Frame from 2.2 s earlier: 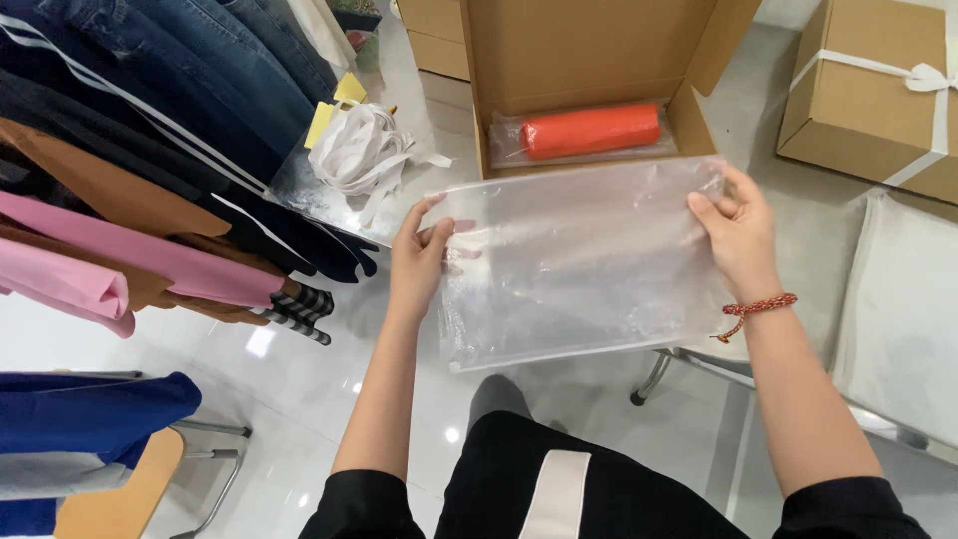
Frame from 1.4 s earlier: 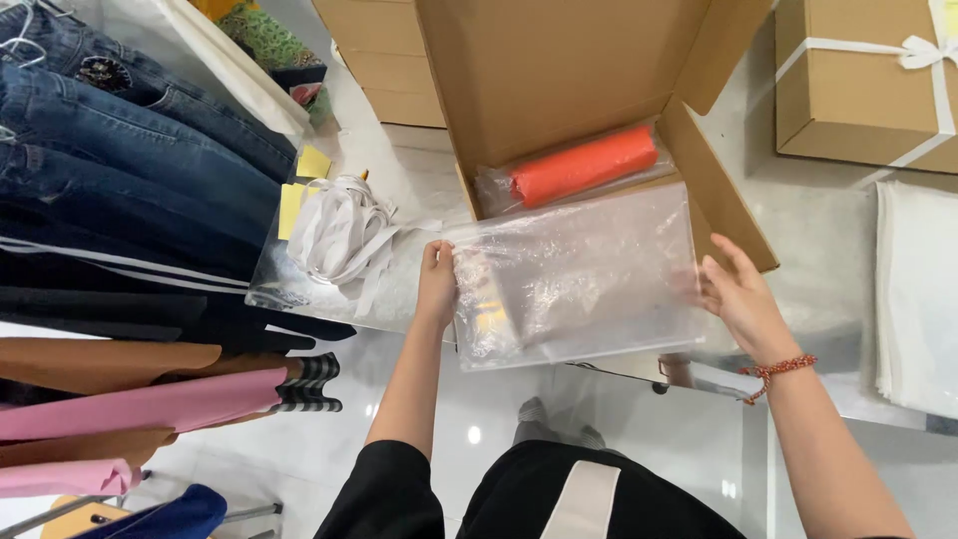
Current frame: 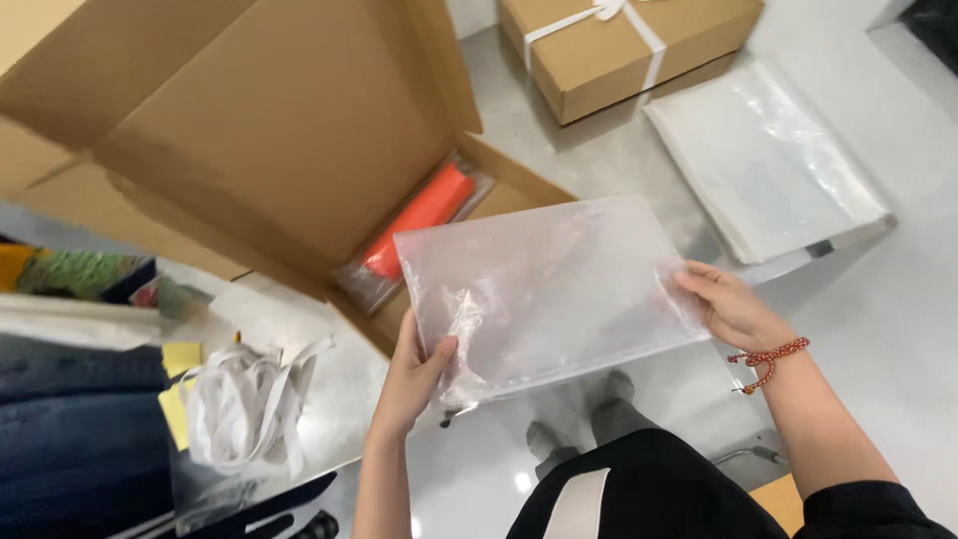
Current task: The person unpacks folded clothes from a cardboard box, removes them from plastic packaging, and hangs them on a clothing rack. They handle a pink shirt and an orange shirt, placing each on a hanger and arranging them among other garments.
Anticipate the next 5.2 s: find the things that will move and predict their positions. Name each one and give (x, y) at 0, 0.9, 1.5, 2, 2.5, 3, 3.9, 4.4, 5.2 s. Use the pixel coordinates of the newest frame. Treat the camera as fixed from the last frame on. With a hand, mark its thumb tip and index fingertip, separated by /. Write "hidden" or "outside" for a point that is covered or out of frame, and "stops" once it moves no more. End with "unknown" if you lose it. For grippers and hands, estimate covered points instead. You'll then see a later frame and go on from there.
folded clear plastic bag: (546, 296) (754, 170) (754, 172) (755, 168) (754, 171) (755, 167) (749, 161) stops
clear plastic zip bag: (415, 229) (415, 229) (415, 229) (415, 229) (415, 229) (415, 229) (415, 229) (415, 229) (433, 241)
left hand: (455, 338)/(425, 288) (679, 101)/(690, 64) (674, 103)/(690, 90) (796, 140)/(815, 117) (792, 131)/(791, 94) (728, 102)/(724, 84) (607, 164)/(610, 148) (409, 314)/(373, 329) (387, 296)/(385, 303)
right hand: (678, 276)/(664, 269) (808, 229)/(811, 226) (856, 188)/(854, 194) (786, 165)/(802, 126) (767, 166)/(809, 143) (754, 175)/(825, 151) (675, 172)/(679, 145) (501, 212)/(503, 178) (493, 206)/(497, 200)

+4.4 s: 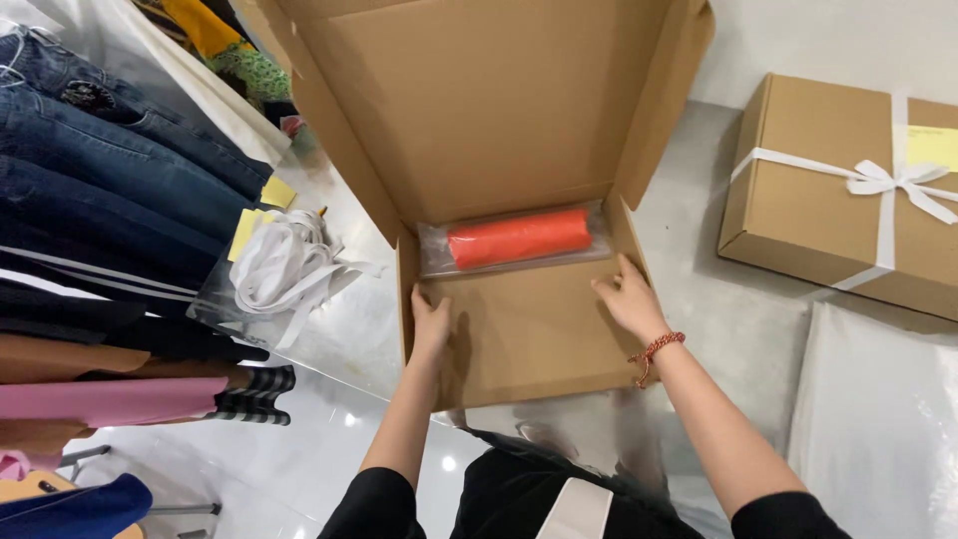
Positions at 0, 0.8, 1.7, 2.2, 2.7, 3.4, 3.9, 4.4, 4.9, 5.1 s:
clear plastic zip bag: (513, 241) (522, 256) (539, 307) (544, 402) (491, 437) (487, 437) (508, 486) (536, 497) outside (542, 490)
orange polo shirt with navy collar: (518, 238) (525, 252) (522, 276) (524, 324) (503, 396) (478, 424) (420, 520) (420, 520) (420, 520) (510, 370)
left hand: (449, 298)/(416, 284) (446, 269)/(441, 271) (421, 286)/(422, 268) (431, 488)/(407, 447) (332, 527)/(340, 524) outside/(351, 505) outside outside outside outside
right hand: (591, 286)/(621, 257) (590, 274)/(598, 271) (661, 340)/(678, 317) (663, 531)/(659, 511) outside outside outside outside outside/(427, 507) (503, 389)/(525, 356)

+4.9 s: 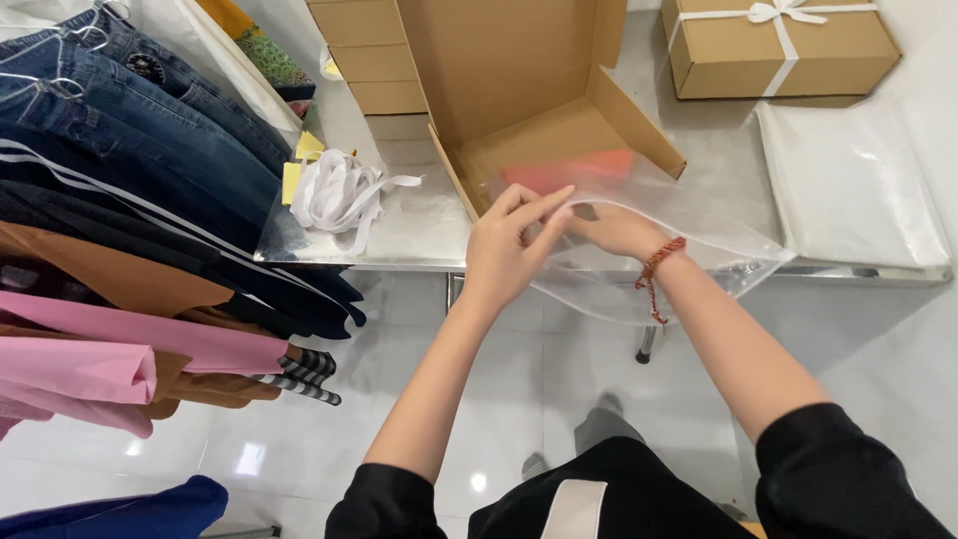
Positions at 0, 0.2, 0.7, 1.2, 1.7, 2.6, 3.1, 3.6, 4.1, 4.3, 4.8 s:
clear plastic zip bag: (636, 240) (619, 233) (626, 193) (645, 85) (633, 84) (562, 98) (553, 109) (350, 283) stops
orange polo shirt with navy collar: (569, 171) (568, 172) (566, 168) (551, 75) (562, 77) (707, 54) (613, 42) (419, 217) (322, 326) (313, 365) (281, 429)
left hand: (568, 215)/(570, 190) (525, 196)/(521, 164) (505, 131)/(512, 122) (506, 97)/(490, 97) (464, 97)/(465, 105) (401, 142)/(406, 150) (437, 156)/(412, 147) (401, 204)/(357, 244) (312, 346)/(307, 334) (311, 377)/(326, 362) (277, 420)/(303, 412)
right hand: (542, 218)/(557, 223) (566, 192)/(573, 169) (571, 196)/(559, 157) (544, 104)/(535, 93) (561, 99)/(550, 92) (706, 80)/(726, 41) (607, 45)/(617, 21) (417, 219)/(395, 190) (292, 322)/(294, 311) (248, 363)/(275, 351) (205, 437)/(254, 391)

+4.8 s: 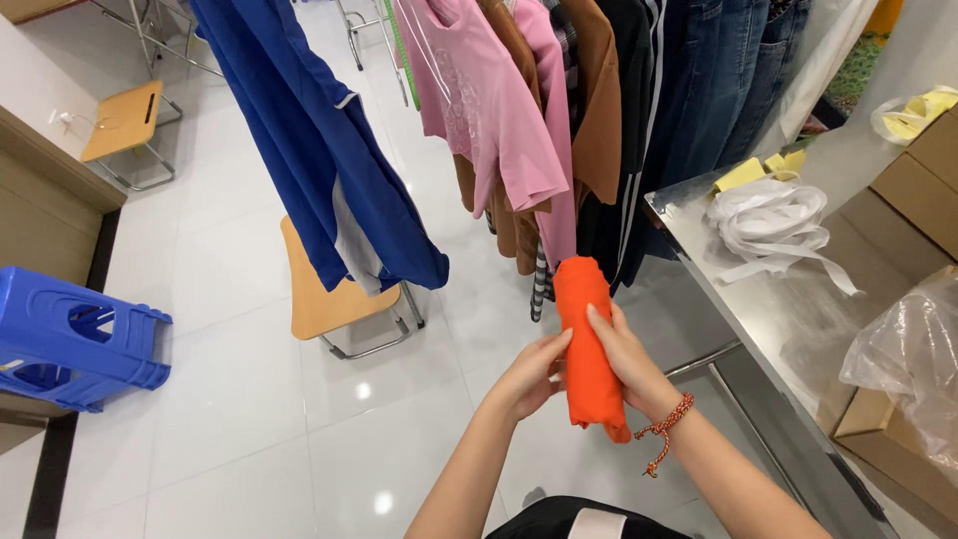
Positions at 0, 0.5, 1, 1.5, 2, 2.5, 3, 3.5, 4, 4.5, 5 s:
orange polo shirt with navy collar: (590, 344) (555, 351) (541, 354) (563, 330) (547, 346) (505, 372) (505, 354) (485, 280) (441, 235) (410, 220) (427, 252)
green plastic hanger: (395, 52) (395, 52) (395, 52) (395, 52) (395, 52) (395, 52) (395, 52) (395, 52) (395, 52) (400, 12) (437, 80)
left hand: (577, 327)/(579, 335) (542, 336)/(532, 324) (539, 328)/(547, 335) (535, 345)/(537, 309) (552, 338)/(528, 300) (490, 352)/(520, 334) (509, 312)/(490, 294) (459, 265)/(467, 261) (401, 194)/(412, 181) (376, 189)/(386, 180) (378, 217)/(392, 205)
right hand: (569, 299)/(594, 297) (542, 337)/(562, 316) (551, 324)/(550, 322) (564, 330)/(564, 320) (569, 320)/(533, 322) (523, 360)/(550, 282) (509, 314)/(524, 347) (506, 259)/(505, 281) (402, 48)/(405, 44) (403, 34)/(395, 21) (453, 132)/(442, 98)

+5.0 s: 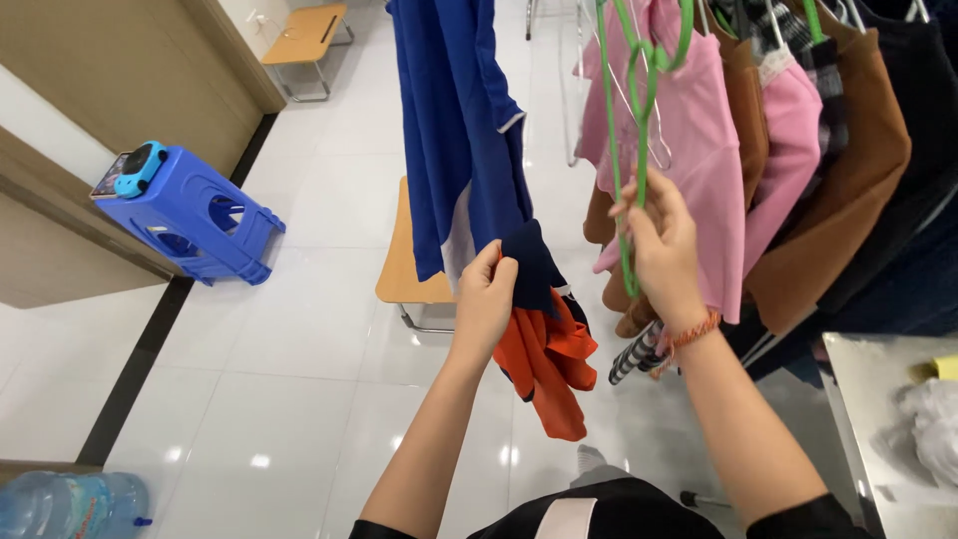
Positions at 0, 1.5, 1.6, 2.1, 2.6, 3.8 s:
orange polo shirt with navy collar: (542, 332) (617, 491) (612, 480) (574, 456) (602, 479) (627, 475)
green plastic hanger: (636, 142) (677, 377) (671, 381) (618, 434) (622, 386) (673, 386)
left hand: (503, 271)/(523, 264) (573, 405)/(553, 392) (548, 392)/(536, 382) (499, 353)/(493, 343) (481, 348)/(491, 333) (580, 402)/(581, 383)
right hand: (630, 213)/(633, 168) (790, 401)/(760, 414) (773, 418)/(763, 406) (657, 512)/(649, 456) (671, 447)/(665, 454) (678, 422)/(714, 442)

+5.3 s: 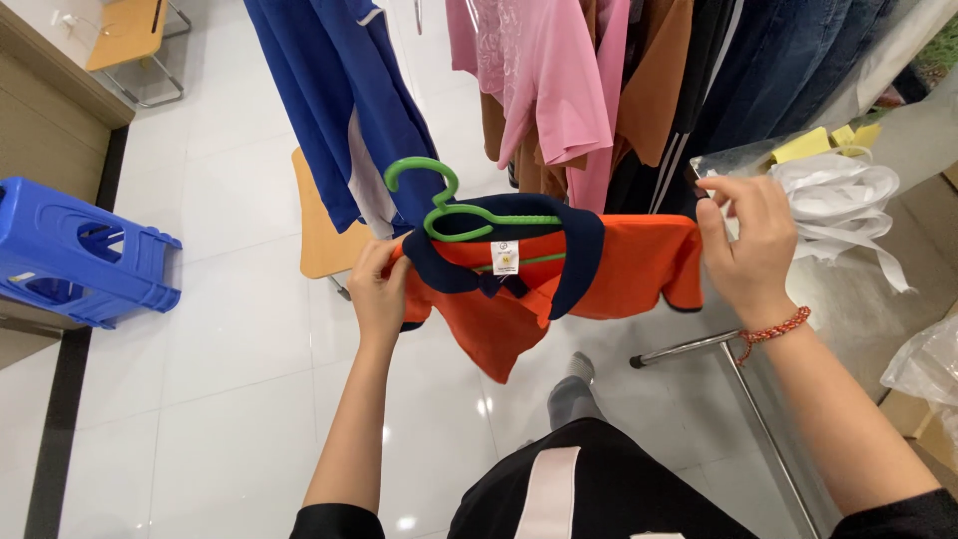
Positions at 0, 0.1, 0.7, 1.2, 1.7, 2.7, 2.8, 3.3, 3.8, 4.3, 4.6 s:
clear plastic zip bag: (925, 374) (925, 374) (925, 374) (925, 374) (925, 374) (925, 374) (925, 374) (925, 374) outside outside outside
orange polo shirt with navy collar: (531, 284) (522, 284) (577, 291) (581, 124) outside (596, 167) stops
green plastic hanger: (479, 228) (489, 223) (553, 194) outside outside outside outside hidden hidden hidden hidden
left hand: (405, 258)/(415, 242) (412, 248)/(421, 237) (475, 185)/(483, 176) (475, 116)/(475, 99) (486, 81)/(490, 65) (672, 286)/(680, 276) (724, 316)/(733, 308) (930, 368)/(888, 364) (921, 356)/(919, 368) (874, 372)/(850, 387) (867, 355)/(859, 379)
right hand: (708, 198)/(703, 187) (683, 217)/(669, 187) (663, 304)/(633, 280) (642, 90)/(623, 62) outside (707, 318)/(700, 306) (766, 374)/(757, 359) outside outside outside outside

